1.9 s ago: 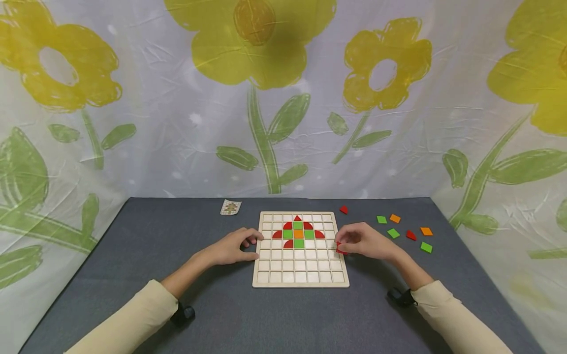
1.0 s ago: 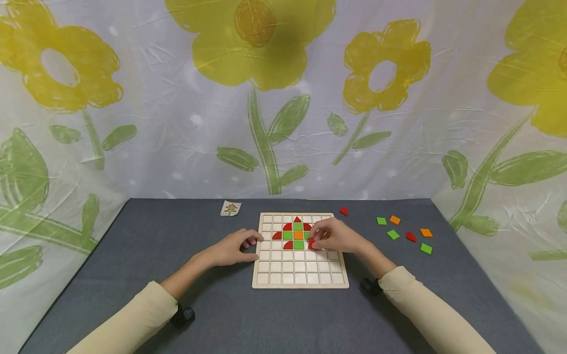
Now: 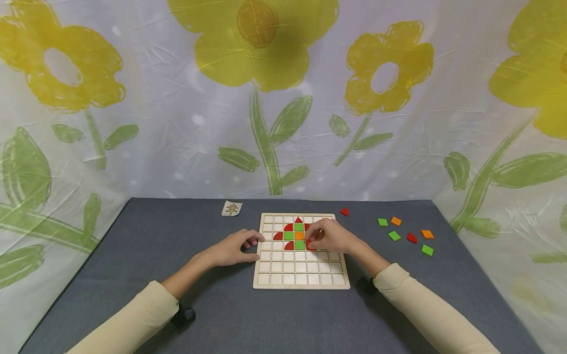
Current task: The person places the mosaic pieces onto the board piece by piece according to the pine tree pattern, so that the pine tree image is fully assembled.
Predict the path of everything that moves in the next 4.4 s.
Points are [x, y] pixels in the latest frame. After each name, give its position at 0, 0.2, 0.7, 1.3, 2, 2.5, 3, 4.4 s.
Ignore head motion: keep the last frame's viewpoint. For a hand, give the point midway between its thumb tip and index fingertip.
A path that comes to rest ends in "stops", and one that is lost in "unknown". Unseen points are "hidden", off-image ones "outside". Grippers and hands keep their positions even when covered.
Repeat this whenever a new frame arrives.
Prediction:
right hand: [301, 243] [301, 242] [301, 244] [301, 244] [312, 241] [341, 243] [373, 237] [391, 219]

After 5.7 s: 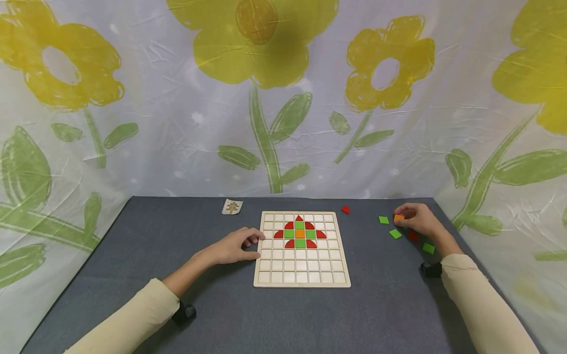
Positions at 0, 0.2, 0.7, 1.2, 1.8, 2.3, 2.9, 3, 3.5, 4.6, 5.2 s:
orange square tile: [399, 218] [399, 218] [395, 218] [376, 227] [353, 240] [327, 250] [307, 252] [305, 253] [300, 253] stops
right hand: [385, 218] [386, 218] [383, 218] [366, 224] [345, 236] [319, 247] [300, 249] [298, 249] [293, 250] [293, 252] [298, 250]

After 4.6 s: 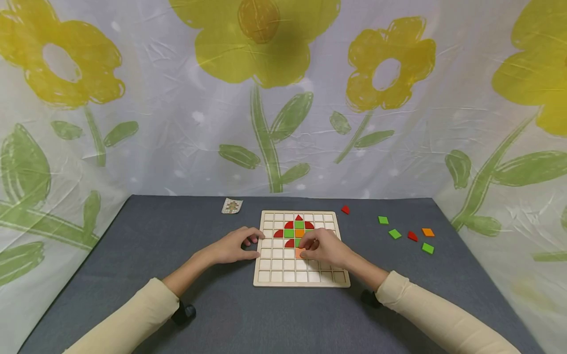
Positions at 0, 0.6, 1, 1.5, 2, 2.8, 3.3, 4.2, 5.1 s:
right hand: [293, 252] [298, 250] [319, 249] [354, 244] [378, 240] [399, 236] [391, 231] [383, 233] [382, 232]

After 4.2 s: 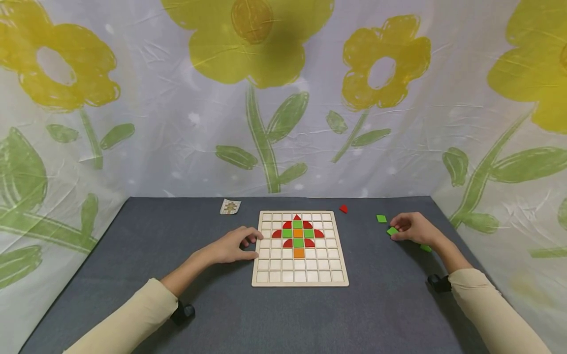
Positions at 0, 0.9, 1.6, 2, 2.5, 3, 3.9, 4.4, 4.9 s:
green square tile: [392, 231] [391, 234] [373, 240] [361, 243] [341, 246] [322, 249] [291, 250] stops
right hand: [382, 232] [380, 231] [364, 237] [353, 239] [334, 244] [314, 243] [284, 246] [279, 247] [279, 249]

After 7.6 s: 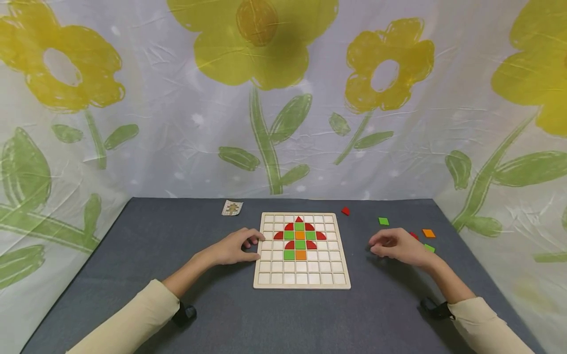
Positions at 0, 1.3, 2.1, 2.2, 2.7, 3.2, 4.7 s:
green square tile: [430, 248] [430, 248] [428, 249] [430, 248] [422, 245] [398, 245] [335, 252]
right hand: [363, 247] [415, 245] [415, 249] [415, 248] [408, 242] [388, 242] [327, 248]

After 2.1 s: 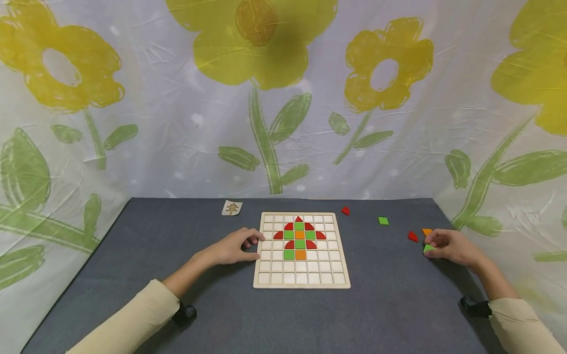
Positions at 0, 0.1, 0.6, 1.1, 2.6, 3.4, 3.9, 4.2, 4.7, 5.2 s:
green square tile: [428, 249] [429, 248] [422, 245] [397, 244] [335, 252] [312, 252] stops
right hand: [414, 248] [414, 248] [408, 241] [388, 242] [327, 247] [305, 247] [304, 249] [305, 252] [304, 252] [312, 252]

